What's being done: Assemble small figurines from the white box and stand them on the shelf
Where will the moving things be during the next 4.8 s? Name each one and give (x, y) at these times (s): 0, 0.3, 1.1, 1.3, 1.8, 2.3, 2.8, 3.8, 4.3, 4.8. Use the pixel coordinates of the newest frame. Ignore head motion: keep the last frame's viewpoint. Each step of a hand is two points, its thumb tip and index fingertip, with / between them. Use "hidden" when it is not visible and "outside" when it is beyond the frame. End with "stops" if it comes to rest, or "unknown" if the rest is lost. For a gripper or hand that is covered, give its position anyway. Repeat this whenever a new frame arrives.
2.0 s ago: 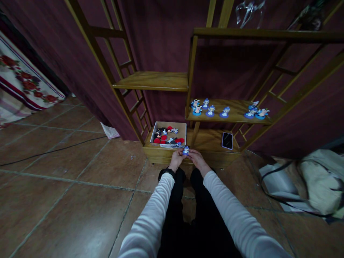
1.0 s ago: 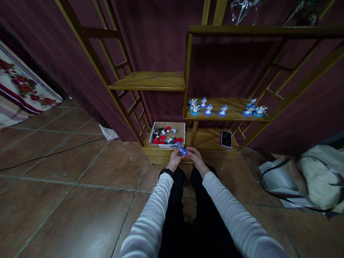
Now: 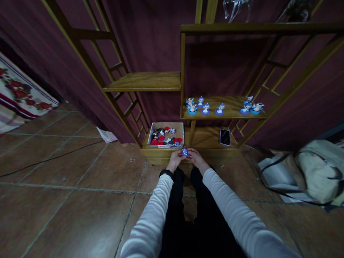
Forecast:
left hand: (188, 158)/(188, 152) (186, 156)/(185, 151) (183, 157)/(186, 154) (182, 157)/(185, 155) (183, 157)/(185, 153) (185, 157)/(184, 151) (185, 155)/(184, 152) (186, 153)/(183, 151) (182, 151)/(181, 152) (182, 151)/(181, 153)

